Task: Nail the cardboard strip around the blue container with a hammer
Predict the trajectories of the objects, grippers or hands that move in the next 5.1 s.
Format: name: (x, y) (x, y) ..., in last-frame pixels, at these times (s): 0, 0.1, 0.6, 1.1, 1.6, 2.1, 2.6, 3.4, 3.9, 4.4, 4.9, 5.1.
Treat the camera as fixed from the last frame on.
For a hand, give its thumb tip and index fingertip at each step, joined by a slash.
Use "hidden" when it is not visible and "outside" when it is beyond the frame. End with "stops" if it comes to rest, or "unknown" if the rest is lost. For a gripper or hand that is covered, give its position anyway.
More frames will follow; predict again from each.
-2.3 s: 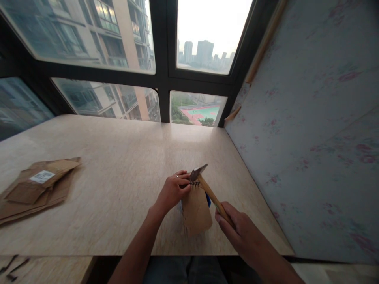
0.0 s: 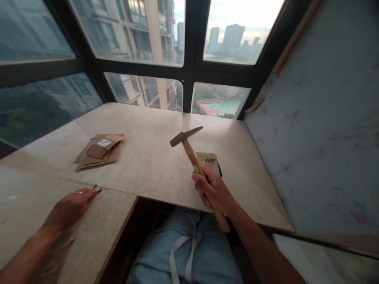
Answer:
wooden-handled hammer: (200, 174) (203, 171) (219, 176) (227, 179) (230, 179) (231, 179) (231, 179) (230, 181) stops
small black nail: (98, 190) (101, 188) (117, 176) (204, 157) (202, 156) (204, 159) stops
left hand: (93, 197)/(97, 196) (95, 195)/(97, 195) (118, 179)/(114, 180) (203, 157)/(202, 157) (202, 155)/(202, 155) (202, 157)/(204, 158) (203, 157)/(205, 158) (203, 159)/(206, 160) stops
right hand: (194, 174)/(198, 182) (196, 172)/(200, 179) (211, 173)/(214, 182) (218, 174)/(222, 180) (222, 174)/(225, 182) (223, 173)/(226, 181) (223, 173)/(225, 180) (222, 177)/(223, 184) (222, 180)/(223, 185) stops

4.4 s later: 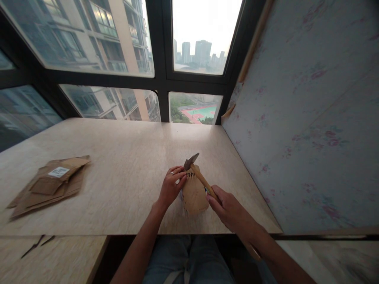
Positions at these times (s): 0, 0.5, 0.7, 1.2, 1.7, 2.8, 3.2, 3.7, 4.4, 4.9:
wooden-handled hammer: (213, 195) (212, 198) (213, 197) (212, 197) (214, 199) (213, 198) (216, 196) (218, 203) stops
left hand: (185, 176)/(188, 175) (186, 176)/(189, 176) (186, 176)/(189, 176) (185, 177)/(189, 176) (185, 177)/(189, 175) (185, 177)/(189, 175) (185, 178)/(187, 172) (187, 186)/(184, 171) (188, 181)/(187, 172) (189, 176)/(189, 174)

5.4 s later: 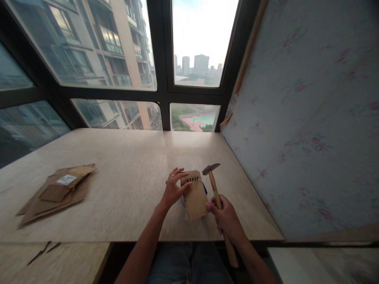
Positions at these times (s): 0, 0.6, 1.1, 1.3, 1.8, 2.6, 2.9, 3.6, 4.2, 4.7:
wooden-handled hammer: (219, 205) (226, 214) (184, 228) (184, 230) (212, 220) (221, 210) (218, 208) (217, 208) (216, 200) (209, 201)
small black nail: (53, 247) (53, 247) (53, 247) (76, 236) (124, 212) (185, 182) stops
left hand: (189, 183)/(188, 175) (118, 229)/(114, 218) (43, 262)/(54, 251) (47, 255)/(54, 254) (128, 209)/(131, 203) (184, 182)/(185, 180) stops
right hand: (208, 202)/(212, 203) (213, 216)/(218, 218) (175, 247)/(181, 242) (174, 249)/(180, 244) (200, 223)/(206, 226) (210, 209)/(212, 216) (208, 205)/(211, 210) (206, 206)/(210, 209) (208, 200)/(208, 207) (202, 203)/(205, 211)

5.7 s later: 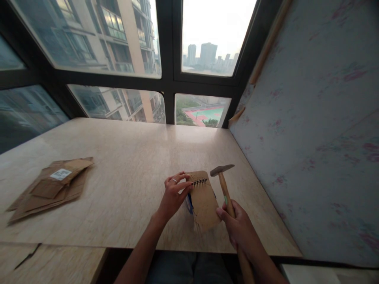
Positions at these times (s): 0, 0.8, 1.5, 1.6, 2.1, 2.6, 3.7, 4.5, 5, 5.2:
wooden-handled hammer: (230, 211) (228, 209) (219, 209) (223, 206) (219, 210) (219, 212) (227, 214) stops
right hand: (218, 207)/(224, 211) (216, 204)/(221, 208) (212, 207)/(217, 220) (213, 206)/(219, 219) (214, 211)/(217, 219) (214, 215)/(217, 225) (215, 209)/(218, 214) stops

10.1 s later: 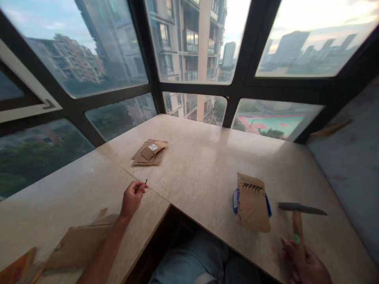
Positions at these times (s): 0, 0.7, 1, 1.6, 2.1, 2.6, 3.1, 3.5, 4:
wooden-handled hammer: (299, 246) (299, 251) (299, 249) (300, 247) (299, 247) (307, 230) (274, 219) (278, 218) (275, 217)
small black nail: (146, 183) (236, 173) (247, 178) (247, 179) stops
left hand: (146, 183)/(144, 186) (230, 178)/(229, 175) (240, 179)/(237, 178) (240, 180)/(243, 181) (240, 181)/(242, 183) stops
right hand: (281, 237)/(285, 245) (285, 236)/(286, 243) (285, 235)/(285, 243) (285, 234)/(287, 243) (287, 234)/(287, 246) (301, 231)/(292, 241) (267, 217)/(266, 229) (271, 218)/(271, 231) (269, 216)/(269, 227)

